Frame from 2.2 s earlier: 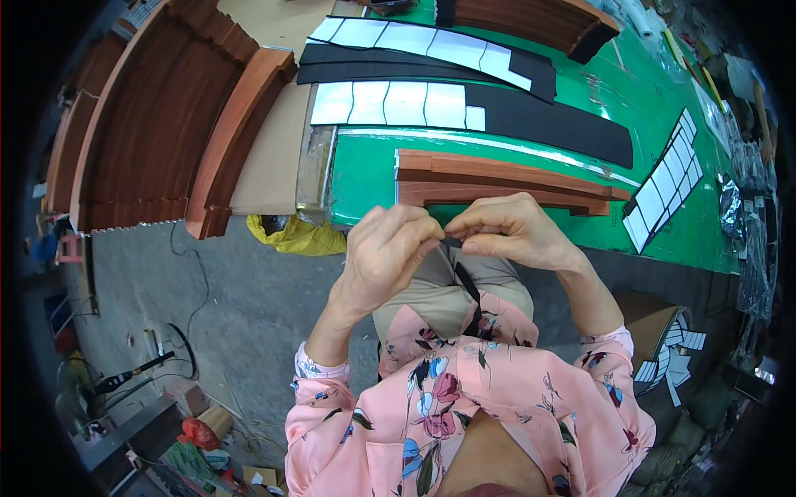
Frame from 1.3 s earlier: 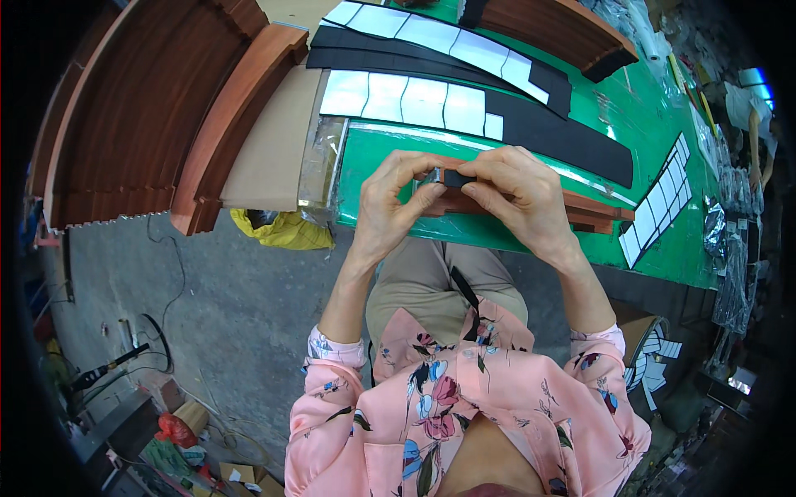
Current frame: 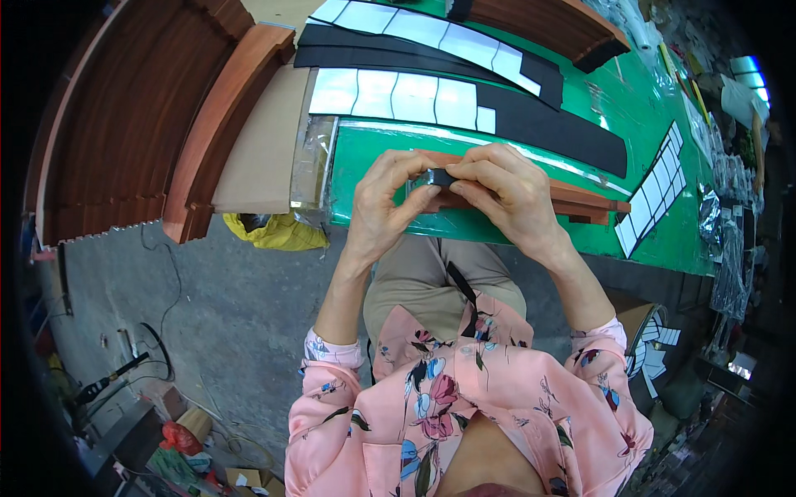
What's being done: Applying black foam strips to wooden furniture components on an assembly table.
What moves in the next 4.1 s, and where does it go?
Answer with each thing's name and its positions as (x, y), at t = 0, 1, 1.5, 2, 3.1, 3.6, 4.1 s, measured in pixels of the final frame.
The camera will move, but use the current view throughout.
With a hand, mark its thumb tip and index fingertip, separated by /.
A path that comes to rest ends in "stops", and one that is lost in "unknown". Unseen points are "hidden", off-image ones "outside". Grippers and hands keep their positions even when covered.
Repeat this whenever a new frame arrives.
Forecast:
wooden panel with feet: (525, 188) (553, 193) (530, 196) (535, 199) stops
small black foam pad: hidden (546, 73) (517, 73) (553, 77) (610, 205) stops
left hand: (435, 191)/(432, 167) (494, 214)/(513, 197) (567, 225)/(578, 204) (565, 218)/(578, 203) (599, 212)/(600, 198) stops
right hand: (460, 188)/(457, 169) (583, 119)/(582, 117) (526, 84)/(528, 81) (562, 77)/(553, 76) (617, 214)/(621, 200) stops

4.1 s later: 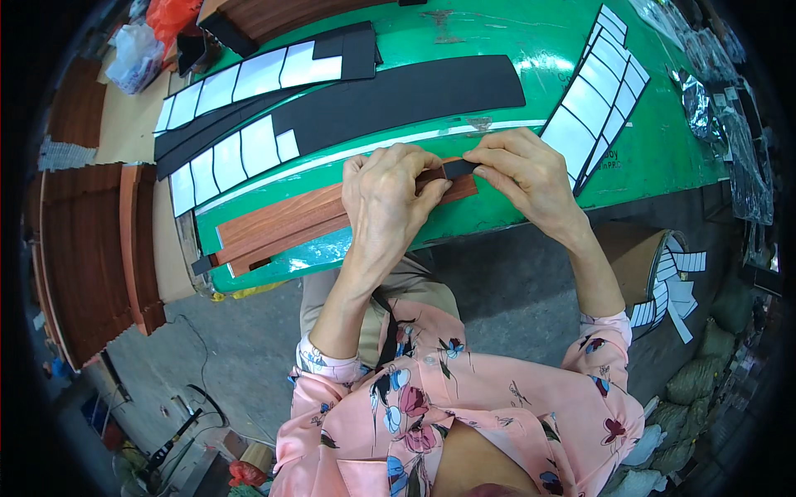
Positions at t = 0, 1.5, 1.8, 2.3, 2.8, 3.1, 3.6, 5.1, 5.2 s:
wooden panel with feet: (336, 214) (346, 211) (328, 214) (328, 210) (302, 171) outside outside hidden hidden
wooden panel with feet: hidden hidden hidden (341, 215) (341, 215) (341, 215) (341, 215) (327, 208) (325, 210)
small black foam pad: (201, 265) (201, 265) (201, 265) (214, 265) (171, 267) (158, 64) (213, 19) hidden hidden
small black foam pad: (458, 169) (475, 162) (464, 165) (467, 169) (494, 135) outside outside hidden hidden
left hand: (441, 185)/(431, 168) (449, 186)/(462, 169) (426, 203)/(450, 174) (212, 254)/(214, 255) (169, 248)/(182, 225) (164, 59)/(165, 46) (208, 18)/(212, 12) (233, 264)/(220, 249) (233, 266)/(218, 248)
right hand: (482, 173)/(474, 156) (483, 180)/(472, 159) (485, 174)/(473, 148) (497, 153)/(489, 151) (528, 124)/(514, 101) outside outside (484, 143)/(484, 136) (469, 127)/(469, 116)

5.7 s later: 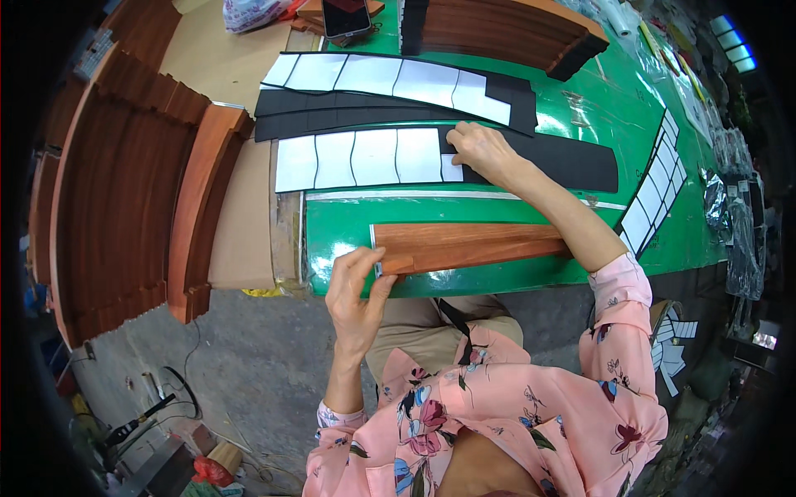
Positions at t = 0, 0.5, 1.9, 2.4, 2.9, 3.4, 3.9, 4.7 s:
wooden panel with feet: (481, 245) (476, 245) (481, 252) (484, 252) (490, 252) (498, 250) (501, 244) (496, 250)
small black foam pad: (449, 139) (448, 135) (389, 269) (389, 268) (388, 266) (401, 271) stops
left hand: (390, 276)/(378, 251) (394, 276)/(383, 252) (402, 266)/(392, 245) (404, 266)/(391, 244) (403, 265)/(392, 244) (390, 267)/(396, 257) (483, 285)/(495, 266) (536, 267)/(546, 248)
right hand: (457, 158)/(457, 146) (462, 139)/(460, 138) (415, 266)/(410, 251) (415, 266)/(410, 251) (416, 266)/(408, 251) (431, 279)/(419, 262) (508, 114)/(508, 104) (510, 91)/(508, 91)

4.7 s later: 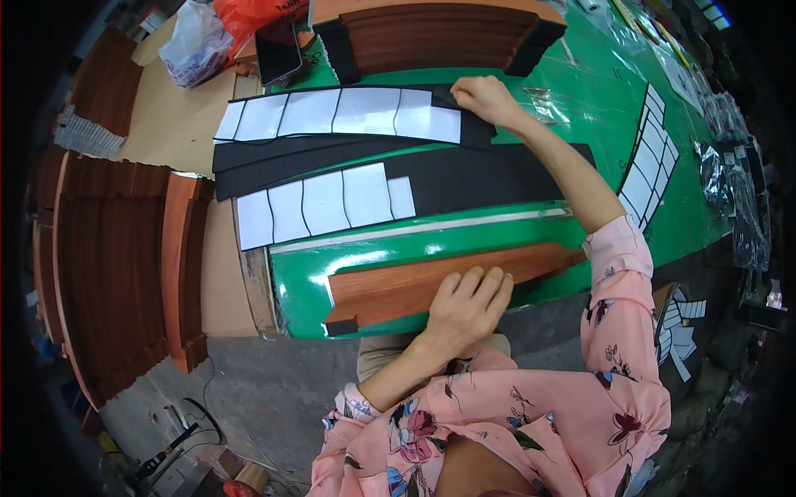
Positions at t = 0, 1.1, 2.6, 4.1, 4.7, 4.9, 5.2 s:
wooden panel with feet: (450, 285) (469, 285) (472, 289) (456, 273) (446, 79) outside outside
small black foam pad: (445, 97) (570, 257) (566, 256) (576, 266) (592, 86) (585, 38) (544, 18)
left hand: (496, 296)/(505, 276) (547, 264)/(544, 249) (547, 263)/(543, 249) (324, 324)/(302, 311) (279, 170)/(247, 125) (295, 37)/(283, 8) (308, 27)/(302, 15)
right hand: (459, 97)/(458, 96) (574, 257)/(576, 245) (572, 256)/(571, 241) (583, 237)/(572, 226) (624, 123)/(620, 101) (597, 42)/(597, 26) (560, 19)/(560, 6)

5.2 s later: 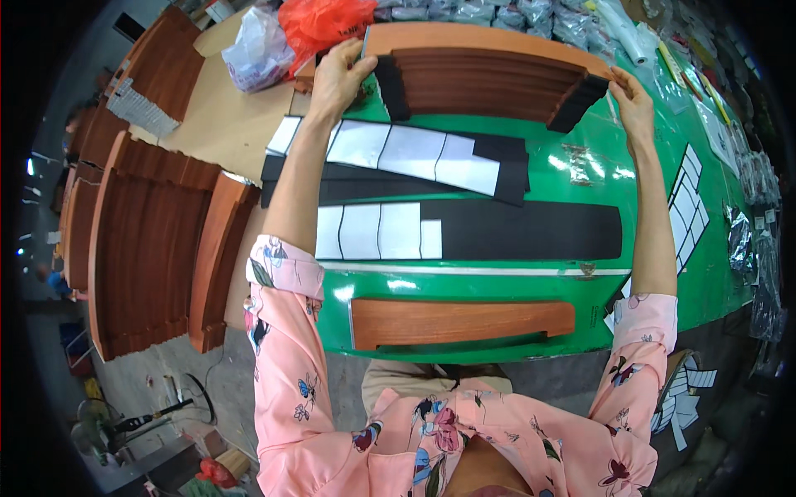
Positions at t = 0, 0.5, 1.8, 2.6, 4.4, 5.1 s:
wooden panel with feet: (463, 319) (463, 319) (457, 319) (451, 322) (441, 334) (439, 337)
small black foam pad: hidden (433, 210) (433, 210) (439, 200) (359, 342) (362, 343)
left hand: (377, 60)/(373, 47) (342, 313)/(343, 294) (359, 335)/(351, 316) (368, 342)/(358, 323) (375, 340)/(364, 323) (369, 336)/(365, 330)
right hand: (614, 83)/(615, 68) (600, 293)/(599, 272) (512, 252)/(512, 231) (454, 200)/(455, 198) (384, 340)/(377, 332) (394, 349)/(379, 339)

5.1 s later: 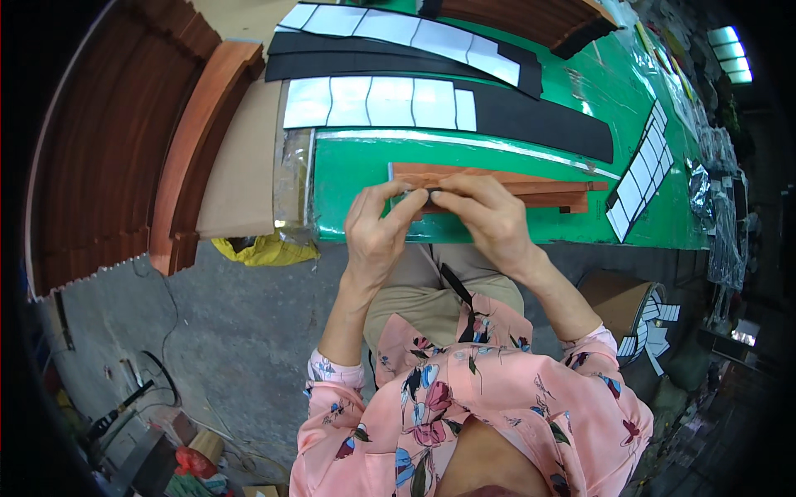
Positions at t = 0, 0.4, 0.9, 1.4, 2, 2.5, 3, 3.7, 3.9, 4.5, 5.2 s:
wooden panel with feet: (510, 188) (520, 191) (513, 187) (519, 181) (527, 187) (561, 187) (575, 199) (540, 195) stops
small black foam pad: hidden hidden (514, 52) (508, 52) (509, 48) (627, 151) (645, 224) (630, 197) (615, 188) (610, 187) (608, 187)
left hand: (412, 209)/(419, 191) (408, 213)/(422, 193) (405, 218)/(419, 193) (541, 222)/(550, 201) (559, 208)/(567, 196) (584, 192)/(590, 169) (609, 216)/(612, 210) (575, 196)/(575, 176) stops
right hand: (454, 211)/(444, 195) (458, 209)/(446, 198) (525, 102)/(524, 101) (507, 65)/(508, 62) (512, 53)/(512, 54) (610, 151)/(599, 152) (620, 226)/(615, 215) (607, 203)/(610, 190) (597, 198)/(601, 184) (593, 195)/(595, 184) (592, 194)/(593, 184)

